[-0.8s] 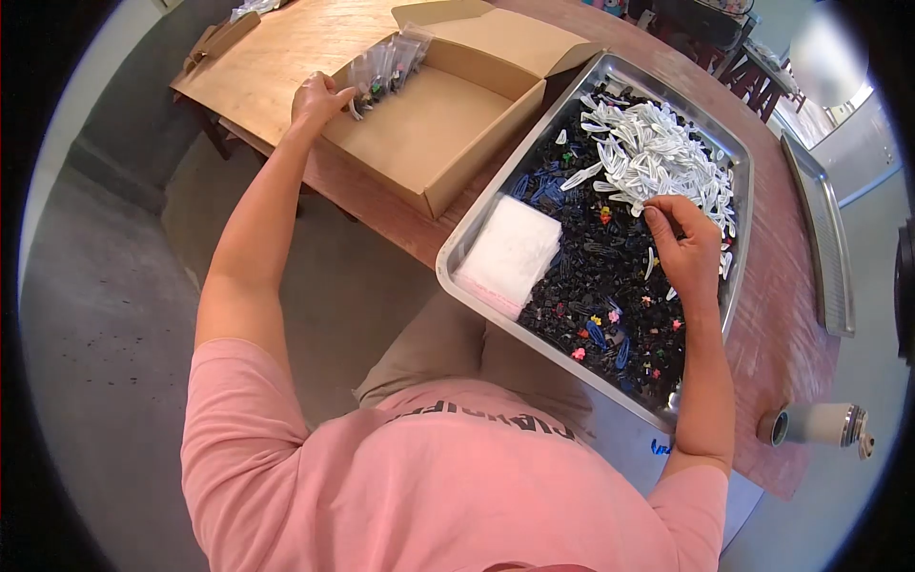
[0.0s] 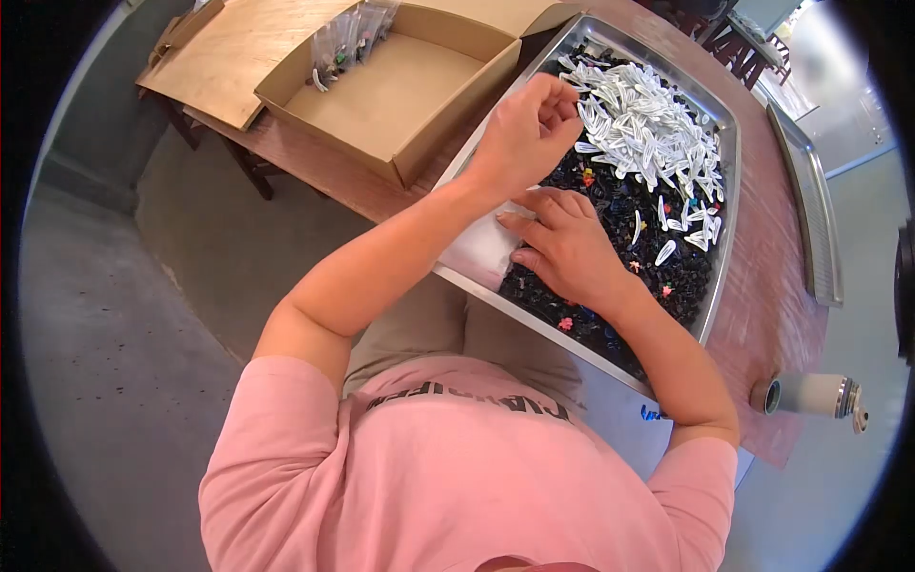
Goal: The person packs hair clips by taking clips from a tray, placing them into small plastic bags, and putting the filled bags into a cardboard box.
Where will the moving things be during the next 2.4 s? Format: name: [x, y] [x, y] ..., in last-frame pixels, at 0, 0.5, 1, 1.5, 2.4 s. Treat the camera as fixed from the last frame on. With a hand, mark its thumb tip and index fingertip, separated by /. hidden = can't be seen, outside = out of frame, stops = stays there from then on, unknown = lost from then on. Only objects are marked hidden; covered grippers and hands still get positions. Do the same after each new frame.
left hand: [578, 124]/[573, 101] [545, 113]/[538, 97] [544, 110]/[536, 103] [533, 92]/[533, 100] [533, 95]/[530, 107]
right hand: [524, 255]/[507, 219] [515, 264]/[500, 234] [499, 271]/[477, 249] [497, 231]/[500, 173] [530, 204]/[534, 163]

